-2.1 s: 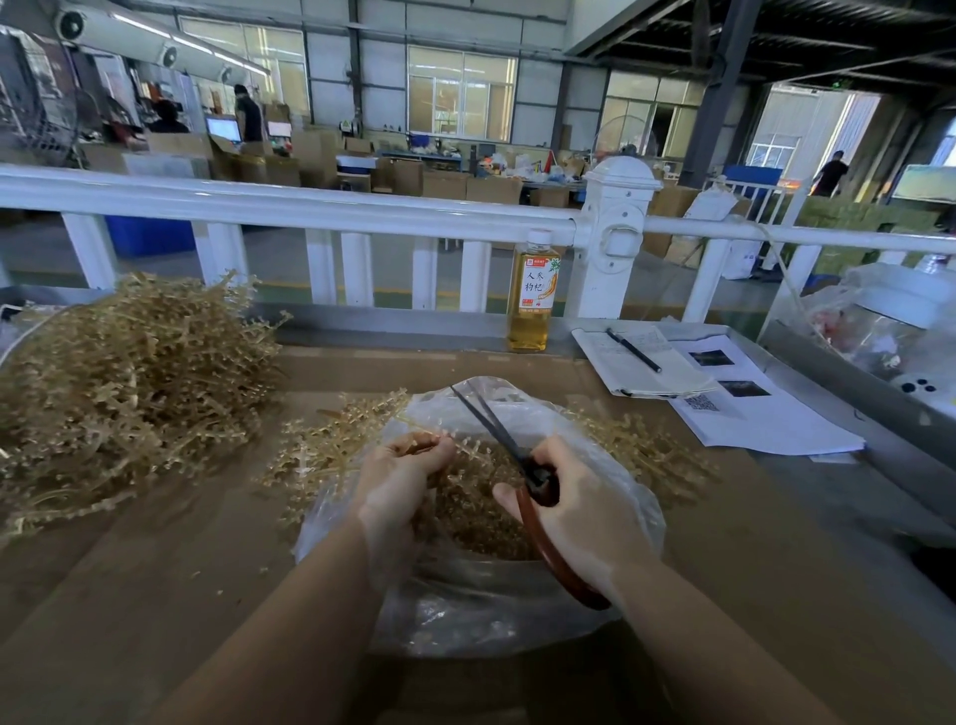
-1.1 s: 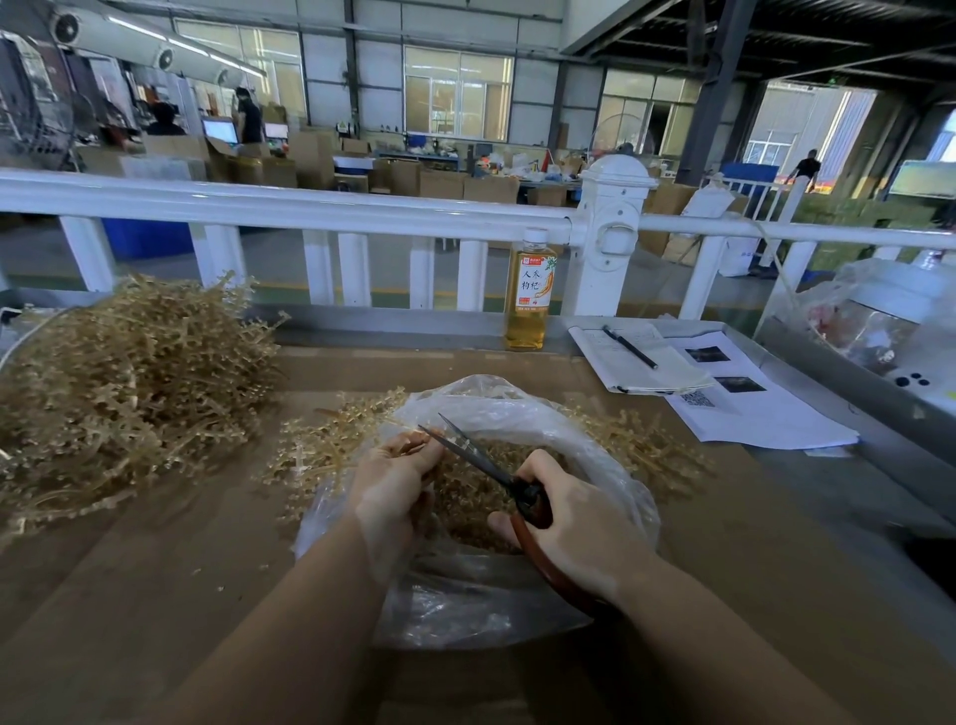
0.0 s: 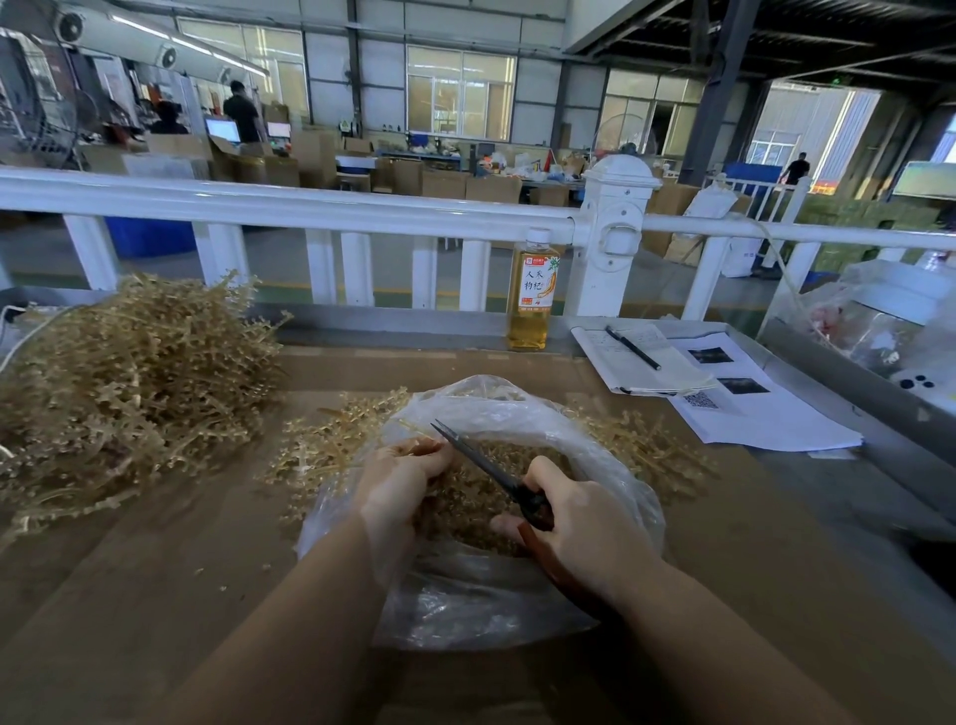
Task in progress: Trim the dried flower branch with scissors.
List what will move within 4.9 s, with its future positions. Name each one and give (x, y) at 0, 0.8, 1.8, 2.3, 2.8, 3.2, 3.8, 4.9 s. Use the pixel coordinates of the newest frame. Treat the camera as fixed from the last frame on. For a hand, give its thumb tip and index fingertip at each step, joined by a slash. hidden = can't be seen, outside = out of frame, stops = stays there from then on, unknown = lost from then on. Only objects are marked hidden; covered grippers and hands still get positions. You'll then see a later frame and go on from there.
golden dried flower branch: (432, 445) (444, 455) (449, 452) (447, 452) (448, 454) (444, 458) (445, 463) (437, 485)
left hand: (457, 450)/(451, 448) (469, 477)/(478, 464) (464, 465)/(463, 460) (458, 470)/(462, 460) (456, 473)/(465, 465) (461, 471)/(463, 464) (456, 471)/(456, 457) (446, 449)/(447, 454)
right hand: (487, 519)/(523, 502) (482, 520)/(517, 496) (480, 509)/(512, 492) (477, 514)/(510, 494) (474, 511)/(504, 489) (475, 513)/(510, 493) stops

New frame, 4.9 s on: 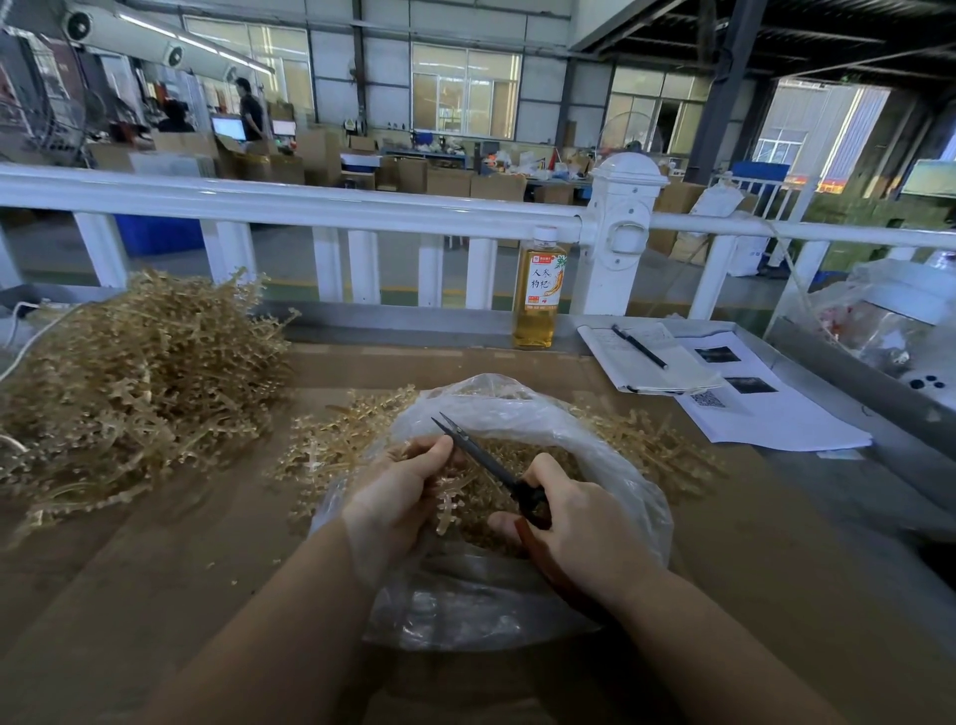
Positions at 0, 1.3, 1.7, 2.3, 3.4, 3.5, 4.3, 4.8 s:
red-handled scissors: (526, 495) (520, 493) (521, 494) (523, 494) (524, 494) (524, 490) (544, 471) (545, 474)
golden dried flower branch: (445, 481) (449, 484) (449, 486) (451, 489) (457, 492) (457, 488) (448, 448) (458, 440)
left hand: (454, 446)/(455, 451) (457, 453)/(454, 453) (457, 454)/(454, 457) (458, 454)/(455, 457) (466, 456)/(468, 456) (462, 448)/(464, 453) (482, 472)/(470, 444) (472, 463)/(468, 449)
right hand: (485, 514)/(522, 493) (478, 511)/(515, 491) (479, 507)/(515, 490) (480, 508)/(518, 494) (481, 508)/(519, 491) (482, 504)/(519, 487) (510, 479)/(533, 468) (508, 484)/(530, 468)

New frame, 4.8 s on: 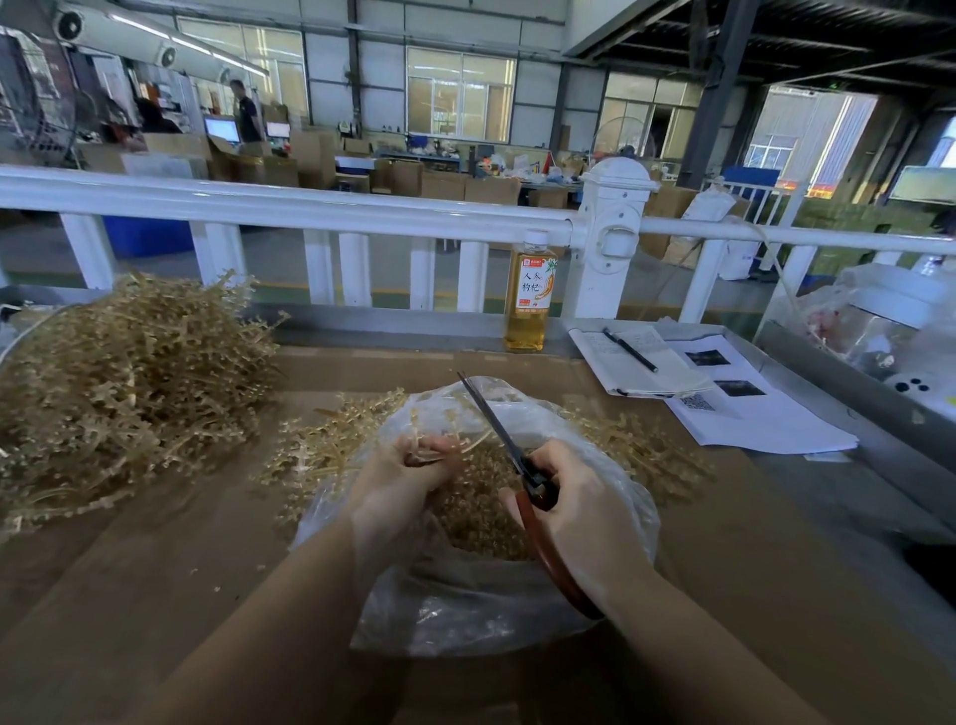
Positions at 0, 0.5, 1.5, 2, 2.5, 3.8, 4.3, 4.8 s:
red-handled scissors: (533, 478) (518, 491) (512, 501) (512, 501) (512, 502) (525, 490) (520, 495) (516, 501)
golden dried flower branch: (447, 444) (441, 430) (428, 437) (414, 445) (412, 443) (428, 447) stops
left hand: (460, 467)/(457, 453) (453, 462)/(453, 441) (446, 470)/(438, 452) (448, 466)/(441, 444) (454, 472)/(445, 446) (457, 452)/(454, 457) (449, 455)/(452, 432) (439, 451)/(433, 437)
right hand: (495, 488)/(518, 472) (475, 509)/(509, 491) (470, 524)/(500, 498) (470, 518)/(504, 494) (471, 516)/(505, 491) (483, 500)/(519, 488) (479, 508)/(514, 497) (477, 519)/(510, 505)

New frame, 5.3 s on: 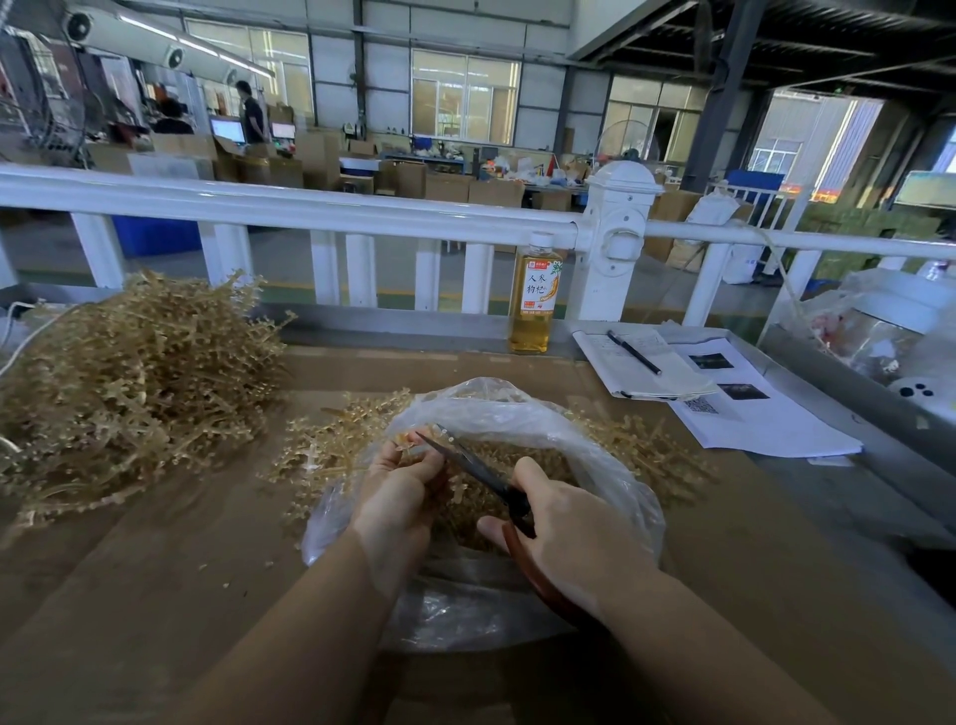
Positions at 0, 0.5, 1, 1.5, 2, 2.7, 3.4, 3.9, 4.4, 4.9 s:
left hand: (443, 459)/(440, 436) (441, 463)/(439, 439) (445, 459)/(443, 437) (450, 455)/(445, 435) (452, 460)/(454, 445) (453, 456)/(450, 444) (460, 463)/(453, 447) (462, 463)/(455, 447) stops
right hand: (474, 515)/(510, 499) (466, 512)/(508, 488) (465, 506)/(502, 489) (467, 500)/(500, 490) (463, 504)/(501, 487) (474, 503)/(500, 490) (482, 499)/(500, 487) (488, 497)/(502, 485) (489, 496)/(505, 482) (491, 489)/(507, 481)

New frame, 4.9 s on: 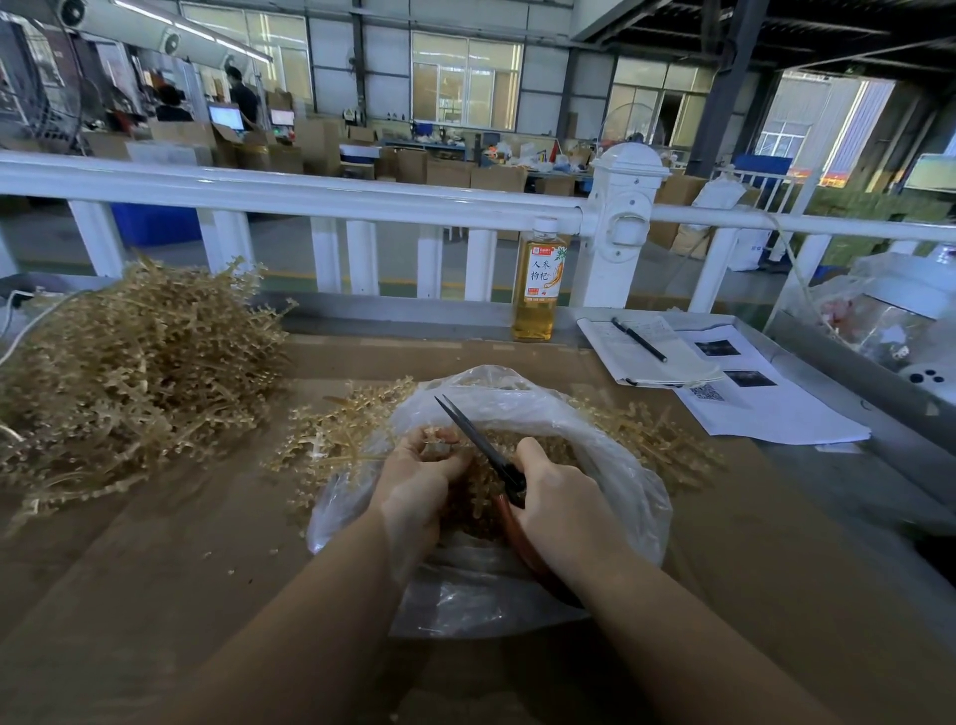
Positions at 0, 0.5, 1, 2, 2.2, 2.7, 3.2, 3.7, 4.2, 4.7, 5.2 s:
red-handled scissors: (512, 478) (525, 467) (526, 471) (521, 481) (517, 486) (518, 486) (520, 481) (538, 455) (516, 484) stops
golden dried flower branch: (435, 444) (445, 436) (456, 442) (448, 424) (445, 425) (445, 426) (448, 429) (462, 436) (448, 426) stops
left hand: (472, 454)/(463, 438) (460, 438)/(468, 437) (468, 463)/(457, 421) (459, 451)/(462, 416) (457, 447)/(456, 417) (456, 452)/(457, 419) (455, 451)/(454, 419) (466, 463)/(460, 429) (451, 447)/(454, 415) (462, 455)/(458, 428) (456, 452)/(449, 424)
right hand: (495, 478)/(511, 469) (499, 469)/(521, 467) (496, 475)/(520, 468) (482, 493)/(517, 480) (476, 502)/(511, 481) (475, 497)/(515, 483) (481, 490)/(518, 480) (497, 457)/(531, 468) (477, 491)/(511, 482) (476, 493)/(510, 483) (472, 502)/(507, 479)

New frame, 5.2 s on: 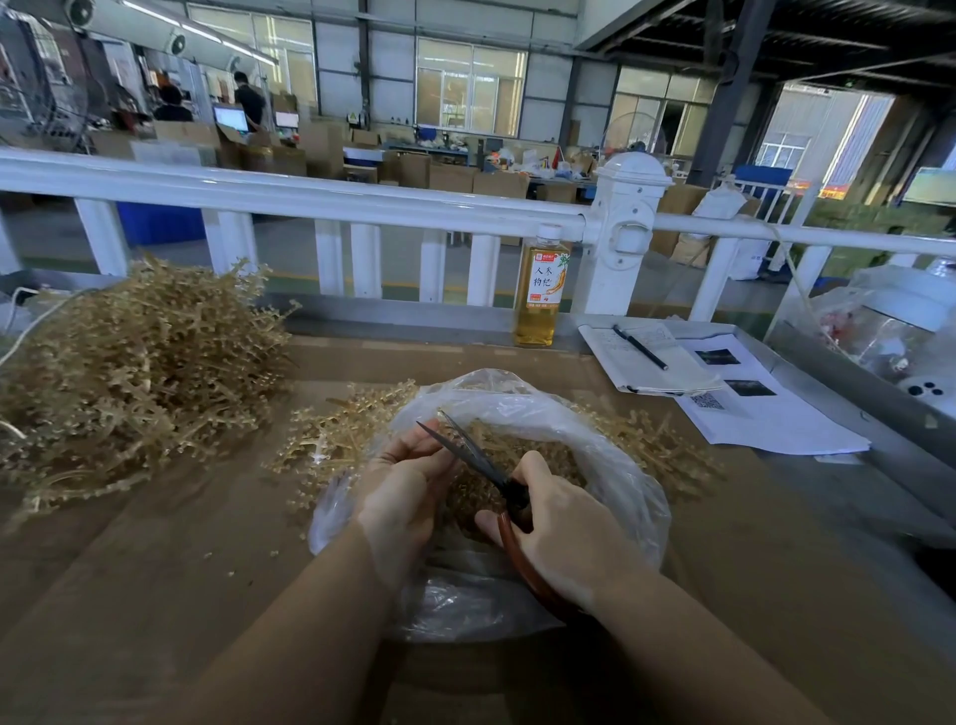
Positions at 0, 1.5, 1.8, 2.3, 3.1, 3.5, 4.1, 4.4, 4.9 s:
red-handled scissors: (512, 492) (534, 481) (527, 488) (524, 489) (523, 491) stops
right hand: (474, 507)/(508, 484) (492, 486)/(531, 483) (487, 496)/(523, 485) (482, 502)/(519, 481) (480, 508)/(518, 488) (480, 504)/(509, 470) (478, 500)/(510, 479) (477, 499)/(511, 482) (479, 499)/(517, 486)

